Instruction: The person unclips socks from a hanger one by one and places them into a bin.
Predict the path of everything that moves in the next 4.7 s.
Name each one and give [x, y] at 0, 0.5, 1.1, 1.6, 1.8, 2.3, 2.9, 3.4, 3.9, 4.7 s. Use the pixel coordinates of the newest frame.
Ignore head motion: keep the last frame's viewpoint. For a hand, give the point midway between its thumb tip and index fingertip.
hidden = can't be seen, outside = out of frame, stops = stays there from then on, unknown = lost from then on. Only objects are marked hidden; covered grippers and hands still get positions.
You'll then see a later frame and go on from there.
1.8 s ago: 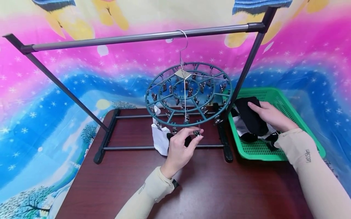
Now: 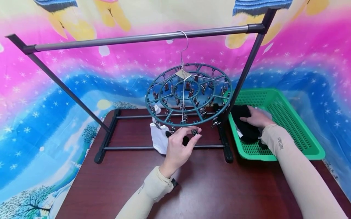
black sock: [185, 141] [185, 141] [185, 141] [185, 141] [185, 141] [185, 141] [185, 141] [185, 141] [196, 148] [213, 147]
left hand: [202, 133] [202, 132] [203, 135] [190, 132] [169, 126] [162, 116] [167, 122] [178, 125] [187, 126] [196, 141]
right hand: [246, 111] [245, 111] [243, 114] [244, 114] [244, 115] [247, 111] [237, 112] [217, 134] [198, 145] [208, 145]

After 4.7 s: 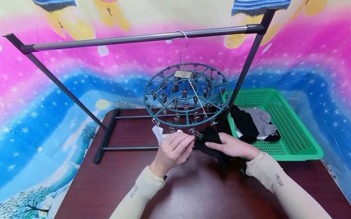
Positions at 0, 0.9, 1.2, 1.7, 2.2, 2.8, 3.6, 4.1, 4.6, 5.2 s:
black sock: [213, 147] [214, 147] [214, 147] [214, 147] [215, 148] [234, 136] [264, 105] [260, 114] [259, 119] [258, 121]
left hand: [196, 140] [200, 134] [201, 132] [202, 133] [200, 131] [196, 130] stops
right hand: [207, 145] [207, 147] [207, 146] [207, 147] [209, 147] [232, 138] [261, 96] [258, 104] [261, 108] [265, 110]

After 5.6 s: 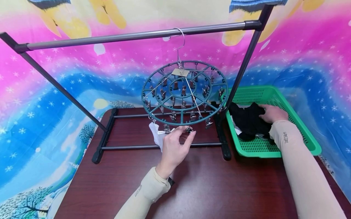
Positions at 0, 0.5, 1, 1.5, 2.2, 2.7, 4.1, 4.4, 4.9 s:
white sock: [161, 140] [161, 140] [161, 140] [161, 140] [161, 140] [194, 149] [225, 145] stops
left hand: [195, 131] [192, 132] [155, 112] [159, 115] [170, 122] [181, 125] [193, 136] [205, 132] [208, 127]
right hand: [263, 109] [263, 111] [262, 111] [261, 104] [226, 126] [199, 144] [222, 139] [223, 140] [224, 141]

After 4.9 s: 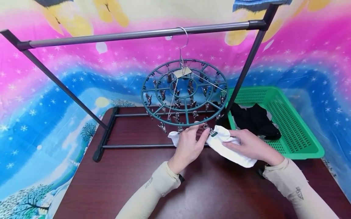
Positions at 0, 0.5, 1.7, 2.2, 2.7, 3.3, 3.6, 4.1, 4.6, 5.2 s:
white sock: [229, 148] [229, 147] [257, 125] [255, 112] [249, 111] stops
left hand: [210, 127] [212, 126] [206, 127] [206, 128] [204, 128] [204, 129] [203, 129] [203, 129] [202, 129] [202, 133]
right hand: [225, 142] [225, 143] [257, 122] [252, 104] [245, 105] [253, 102] [256, 102] [255, 105] [254, 107] [253, 108]

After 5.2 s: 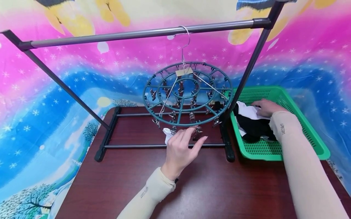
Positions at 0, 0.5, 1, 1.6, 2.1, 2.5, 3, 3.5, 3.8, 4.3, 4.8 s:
white sock: [168, 135] [168, 135] [168, 135] [168, 135] [194, 146] [199, 150] [207, 150] [212, 151] stops
left hand: [204, 134] [157, 120] [159, 118] [166, 121] [173, 125] [175, 126] [175, 128] [190, 137] [195, 134] [199, 132] [202, 133]
right hand: [257, 109] [254, 105] [244, 120] [211, 141] [199, 148] [201, 150] [207, 145] [208, 146] stops

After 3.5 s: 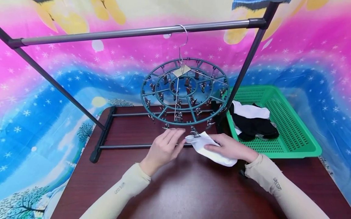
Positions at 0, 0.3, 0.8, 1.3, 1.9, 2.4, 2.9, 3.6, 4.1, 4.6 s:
white sock: [210, 149] [209, 149] [210, 149] [210, 149] [212, 149] [220, 144] [233, 135] [249, 124] [255, 118] [252, 123]
left hand: [187, 136] [192, 133] [196, 131] [199, 132] [199, 133] [198, 132] stops
right hand: [205, 144] [205, 146] [206, 146] [206, 146] [206, 147] [214, 143] [229, 135] [247, 123] [253, 117] [252, 124]

